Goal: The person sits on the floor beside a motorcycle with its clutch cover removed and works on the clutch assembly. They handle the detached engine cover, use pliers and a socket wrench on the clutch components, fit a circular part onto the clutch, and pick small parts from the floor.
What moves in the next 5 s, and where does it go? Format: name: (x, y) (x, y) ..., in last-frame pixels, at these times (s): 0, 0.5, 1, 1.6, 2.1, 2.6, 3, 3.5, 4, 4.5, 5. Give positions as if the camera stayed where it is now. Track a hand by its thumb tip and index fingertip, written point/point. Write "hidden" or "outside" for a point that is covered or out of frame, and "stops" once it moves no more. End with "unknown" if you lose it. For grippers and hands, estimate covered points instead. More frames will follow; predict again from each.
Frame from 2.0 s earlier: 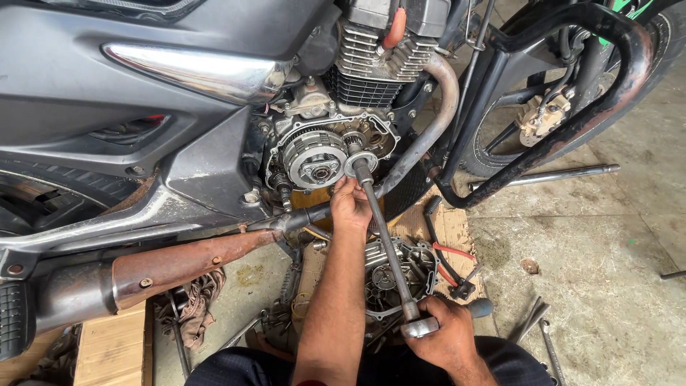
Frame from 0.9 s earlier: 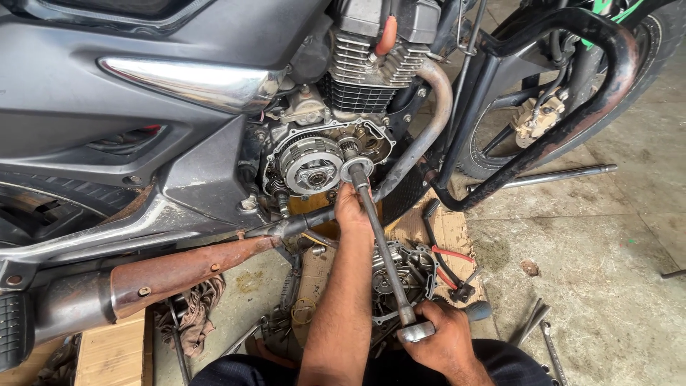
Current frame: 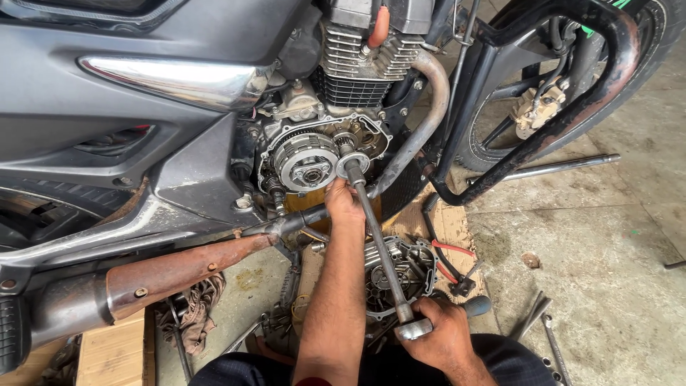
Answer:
ratchet wrench with long extension and socket: (396, 289) (393, 290) (394, 289) (395, 290) (395, 289) (401, 284) (408, 282) (414, 283) (408, 283) stops
left hand: (343, 169)/(342, 169) (341, 169)/(337, 169) (340, 172)/(336, 169) (335, 177)/(338, 175) (331, 177)/(339, 170) (322, 179)/(342, 170) (318, 180)/(340, 167) (320, 179)/(342, 167) (318, 180)/(342, 165) (410, 335)/(401, 293) (444, 330)/(444, 309)
right hand: (401, 329)/(415, 314) (397, 329)/(412, 317) (397, 330)/(412, 316) (399, 331)/(411, 314) (399, 329)/(413, 313) (415, 319)/(425, 297) (415, 317)/(433, 306) (414, 318)/(435, 307) (411, 317)/(431, 311) (416, 324)/(435, 313) (437, 331)/(450, 300)

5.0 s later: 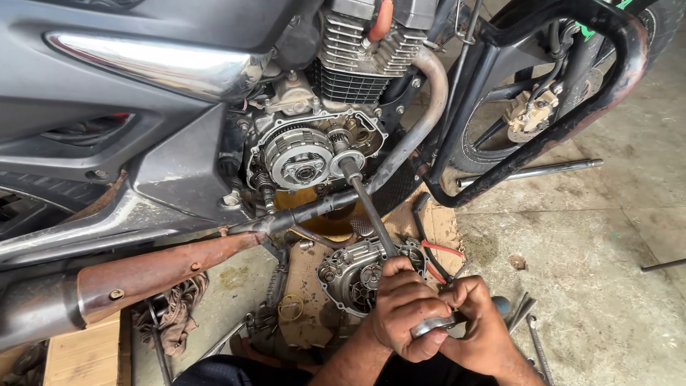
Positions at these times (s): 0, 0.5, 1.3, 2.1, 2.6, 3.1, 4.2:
left hand: (445, 333)/(443, 311) (433, 343)/(442, 313) (440, 323)/(439, 315) (442, 311)/(444, 309) (441, 311)/(443, 316) (440, 311)/(431, 318) (432, 307)/(418, 306)
right hand: (433, 334)/(448, 301) (524, 308)/(520, 301) (520, 315)/(524, 305) (482, 331)/(490, 317) (465, 336)/(481, 324) (460, 333)/(476, 329) (550, 315)/(550, 302)

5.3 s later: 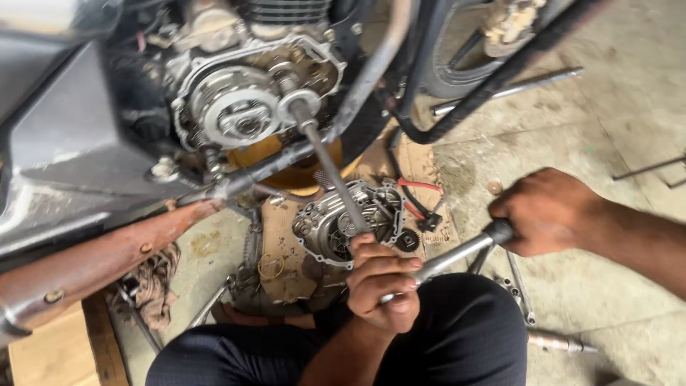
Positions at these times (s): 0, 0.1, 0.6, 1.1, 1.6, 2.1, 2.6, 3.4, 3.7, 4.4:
ratchet wrench with long extension and socket: (375, 257) (374, 258) (368, 252) (368, 252) (368, 251) (351, 276) (361, 293) (378, 277) (368, 288) (497, 264)
left hand: (400, 303)/(410, 283) (392, 312)/(408, 290) (387, 306)/(400, 300) (388, 294)/(397, 300) (405, 290)/(398, 304) (368, 303)/(343, 253) (262, 149)/(272, 142) (266, 137)/(274, 131) (264, 136)/(274, 128) (270, 124)/(271, 126)
right hand: (509, 244)/(507, 228) (508, 244)/(516, 231) (506, 246)/(514, 243) (495, 249)/(505, 238) (492, 252)/(503, 244) (461, 258)/(449, 243) (378, 317)/(395, 273) (403, 280)/(414, 274) (400, 297)/(411, 288) (502, 300)/(509, 272)

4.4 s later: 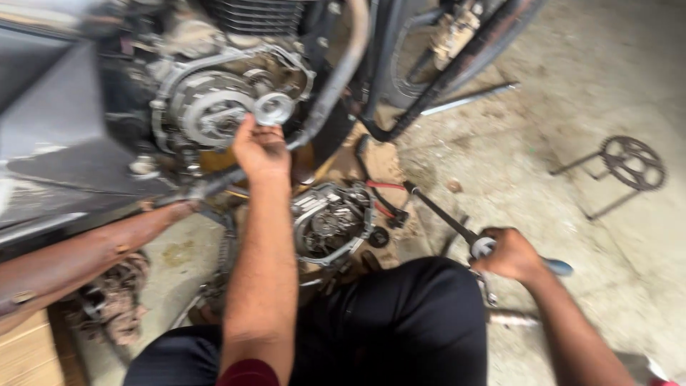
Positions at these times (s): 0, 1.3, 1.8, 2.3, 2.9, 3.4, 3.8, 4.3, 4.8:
ratchet wrench with long extension and socket: (465, 233) (430, 206) stops
round metal cover plate: (327, 223) (327, 223) (327, 223) (327, 223) (327, 223) (327, 223) (327, 223) (308, 210) (323, 195)
left hand: (247, 115)/(248, 117) (215, 139)/(235, 106) (216, 127)/(238, 105) (255, 213)/(260, 203) (174, 249)/(169, 249) (249, 254)/(246, 252) (252, 252)/(252, 251) (262, 254)/(258, 253) (259, 253)/(260, 248)
right hand: (472, 266)/(477, 242) (279, 69)/(275, 70) (286, 74)/(278, 83) (308, 65)/(302, 81) (337, 190)/(347, 185) (352, 175)/(359, 171) (331, 213)/(329, 206) (318, 220)/(313, 200) (324, 194)/(327, 183)

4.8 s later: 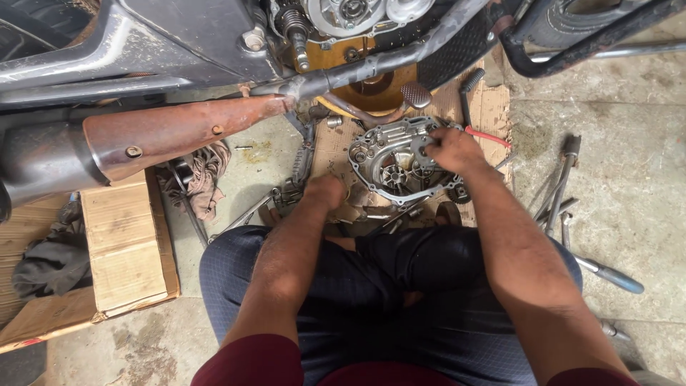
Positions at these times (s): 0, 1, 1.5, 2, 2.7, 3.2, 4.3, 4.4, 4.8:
yellow gasket ring: hidden (336, 164) (380, 156) (396, 166) stops
round metal cover plate: (424, 150) (421, 157) (409, 162) (391, 157) (394, 152) (392, 150) (392, 153) (392, 152) (387, 150)
left hand: (333, 191)/(334, 186) (332, 169)/(324, 167) (361, 162)/(362, 158) (376, 159)/(376, 164) (378, 163)/(373, 161) (381, 166)/(376, 154) (385, 171)/(385, 149) (385, 170)/(384, 148) (376, 158)/(377, 148)
right hand: (426, 149)/(432, 139) (429, 158)/(426, 153) (427, 179)/(423, 167) (412, 168)/(422, 144) (414, 158)/(410, 146) (412, 158)/(410, 148) (409, 158)/(411, 144) (408, 156)/(409, 142) (406, 155)/(404, 141)

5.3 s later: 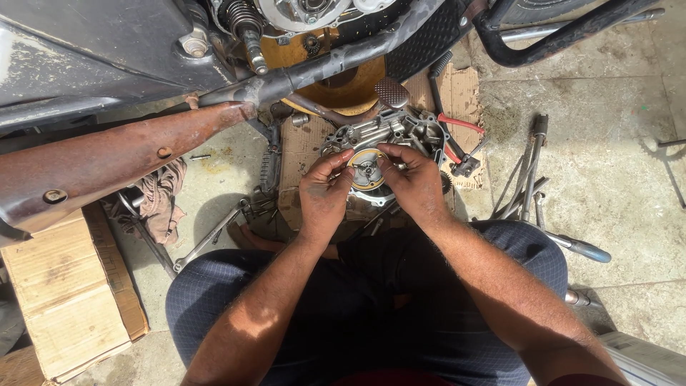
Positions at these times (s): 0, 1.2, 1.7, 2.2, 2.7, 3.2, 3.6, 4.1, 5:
right hand: (380, 163)/(379, 149) (382, 170)/(381, 158) (372, 166)/(370, 154) (375, 164)/(369, 155) (375, 163)/(367, 151) (384, 168)/(367, 145) (379, 185)/(373, 131) (389, 161)/(380, 141) (384, 173)/(379, 142)

